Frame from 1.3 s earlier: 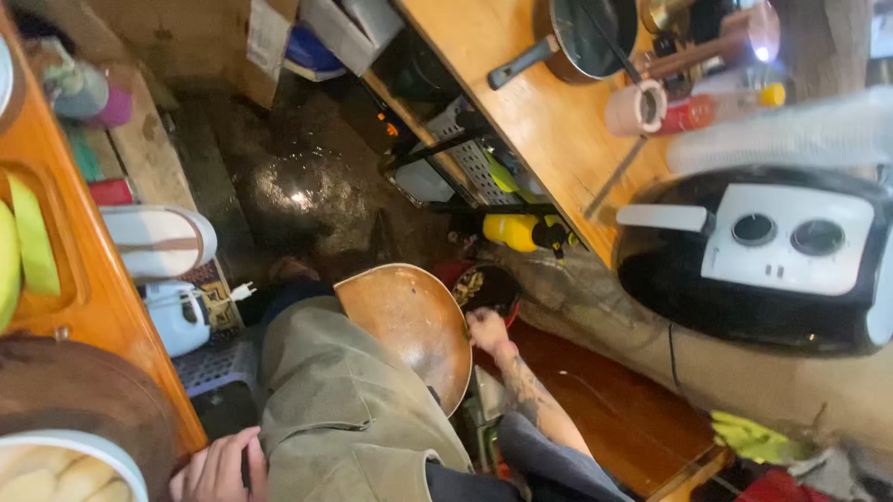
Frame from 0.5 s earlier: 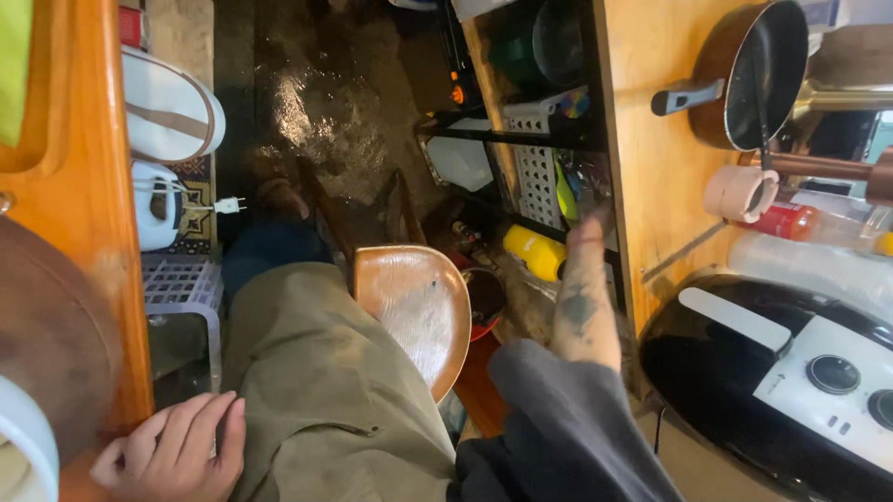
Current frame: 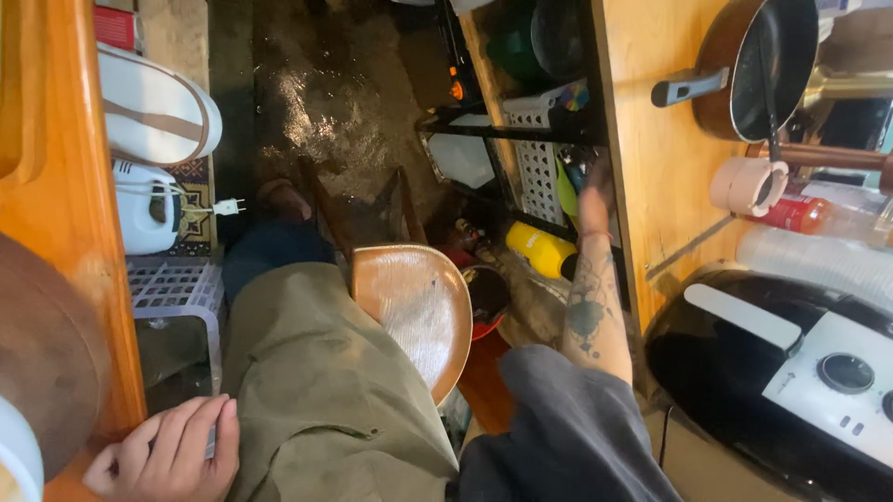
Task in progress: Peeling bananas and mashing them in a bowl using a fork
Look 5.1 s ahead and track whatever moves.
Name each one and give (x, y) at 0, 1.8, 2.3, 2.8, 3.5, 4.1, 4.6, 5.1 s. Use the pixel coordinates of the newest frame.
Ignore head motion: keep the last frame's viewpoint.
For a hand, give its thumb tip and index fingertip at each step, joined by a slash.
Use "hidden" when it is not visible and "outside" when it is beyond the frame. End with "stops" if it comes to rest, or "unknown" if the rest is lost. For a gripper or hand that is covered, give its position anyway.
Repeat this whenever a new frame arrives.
metal fork: hidden (595, 223) (542, 203) (481, 179) (100, 477) outside outside outside
left hand: (221, 397)/(217, 400) (186, 447)/(185, 465) outside outside outside/(248, 496) outside outside outside
right hand: (597, 175)/(602, 158) (576, 238)/(582, 234) unknown

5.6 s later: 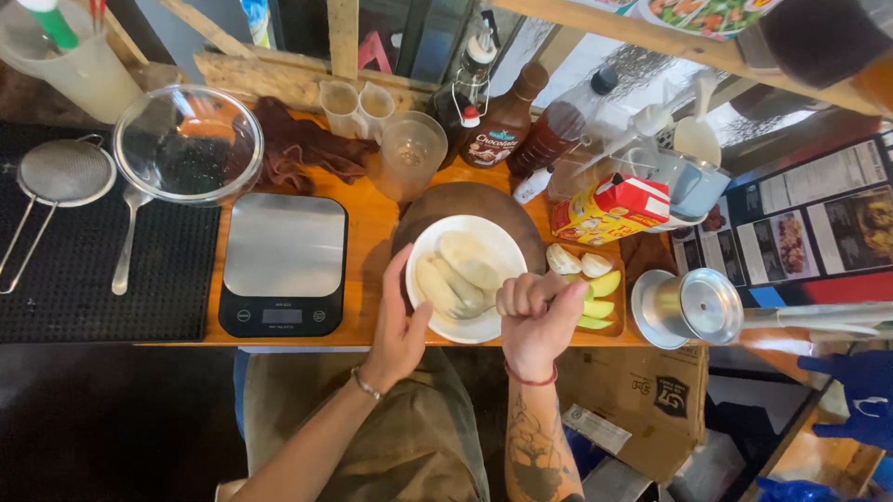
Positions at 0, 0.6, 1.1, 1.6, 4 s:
metal fork: (494, 305) (484, 309) (479, 296) (471, 294) hidden
left hand: (423, 305)/(408, 248) (462, 350)/(420, 251) (460, 349)/(420, 251) (459, 347)/(419, 249) (95, 469)/outside
right hand: (588, 285)/(541, 318) (568, 315)/(526, 338) (565, 251)/(530, 291) (543, 225)/(515, 270) unknown

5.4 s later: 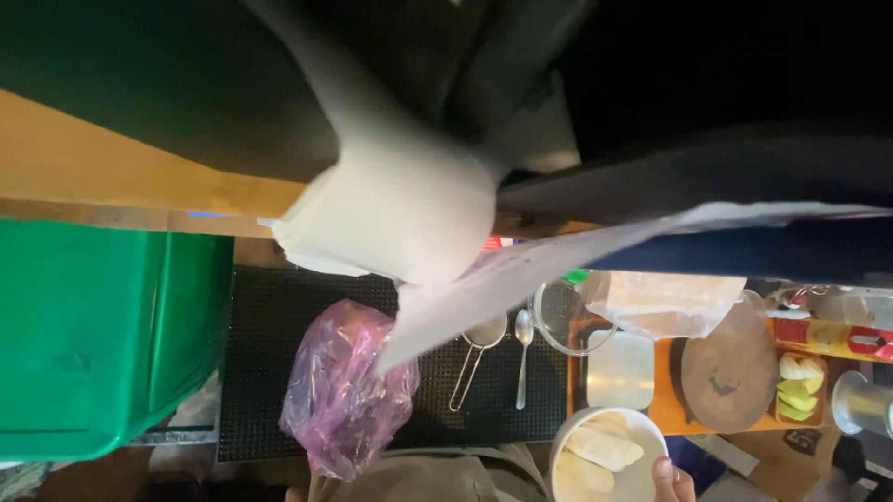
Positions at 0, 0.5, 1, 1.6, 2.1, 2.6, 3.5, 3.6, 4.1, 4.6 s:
metal fork: hidden hidden hidden hidden hidden outside (400, 498) (381, 484) (385, 491) outside
white bowl of peeled bananas: hidden (576, 452) (515, 448) (474, 485) (399, 478) outside (374, 488) (371, 488) (379, 494) (383, 481)
pink plastic bag: (350, 386) (350, 386) (350, 386) (350, 386) (224, 412) (218, 417) stops

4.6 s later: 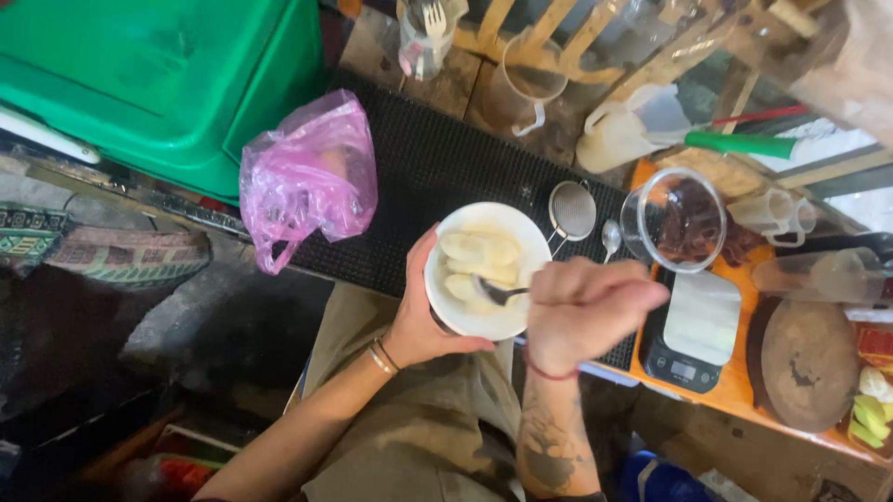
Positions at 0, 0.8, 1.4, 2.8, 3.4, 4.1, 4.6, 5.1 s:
metal fork: (516, 291) (502, 292) (522, 288) (550, 300) (531, 298) (530, 294) (540, 313) (516, 288)
right hand: (649, 298)/(585, 296) (611, 275)/(562, 282) (640, 279)/(580, 284) (668, 286)/(617, 305) (643, 312)/(588, 288) (609, 262)/(581, 291) (576, 280)/(576, 294) (569, 264)/(568, 283)

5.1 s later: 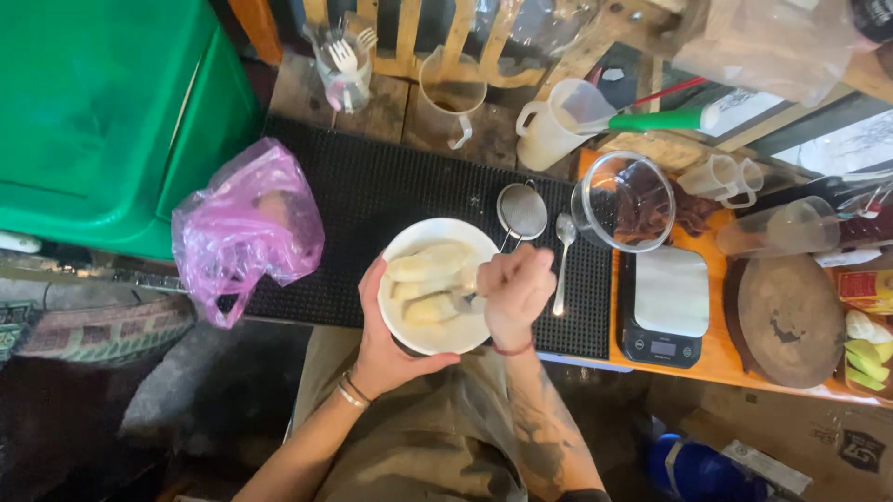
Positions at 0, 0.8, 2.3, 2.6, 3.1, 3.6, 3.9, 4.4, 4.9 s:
metal fork: (473, 294) (487, 299) (508, 297) (510, 294) (504, 290) (480, 288) (495, 284) (476, 302) (474, 305)
left hand: (455, 363)/(376, 258) (454, 362)/(375, 258) (455, 361)/(378, 256) (455, 363)/(378, 259) (454, 363)/(376, 258) (455, 362)/(376, 259) (457, 362)/(379, 265) (381, 269)/(390, 223) (397, 264)/(415, 235)
right hand: (520, 261)/(522, 281) (577, 272)/(534, 298) (634, 292)/(576, 310) (623, 280)/(574, 303) (615, 272)/(563, 300) (576, 275)/(523, 285) (590, 287)/(550, 295) (567, 318)/(539, 320) (547, 340)/(506, 348)

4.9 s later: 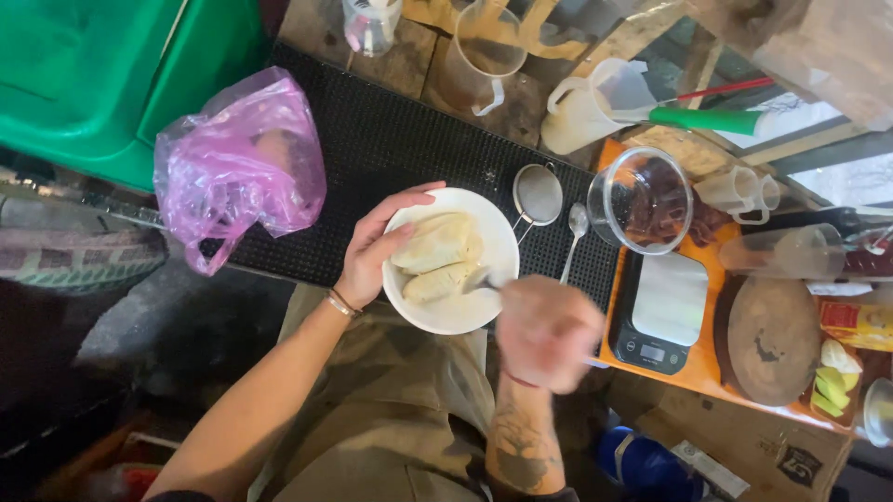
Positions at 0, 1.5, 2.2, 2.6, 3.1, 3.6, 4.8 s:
metal fork: (493, 286) (480, 282) (460, 268) (465, 276) (447, 270) (461, 261) (453, 252)
left hand: (410, 229)/(433, 201) (410, 227)/(433, 199) (400, 228)/(421, 202) (396, 230)/(416, 205) (393, 230)/(417, 208) (383, 227)/(416, 209) (381, 227)/(404, 194)
right hand: (570, 335)/(519, 336) (596, 329)/(533, 334) (523, 299)/(496, 307) (549, 309)/(498, 321) (538, 292)/(494, 317) (573, 269)/(517, 293) (560, 274)/(507, 294)

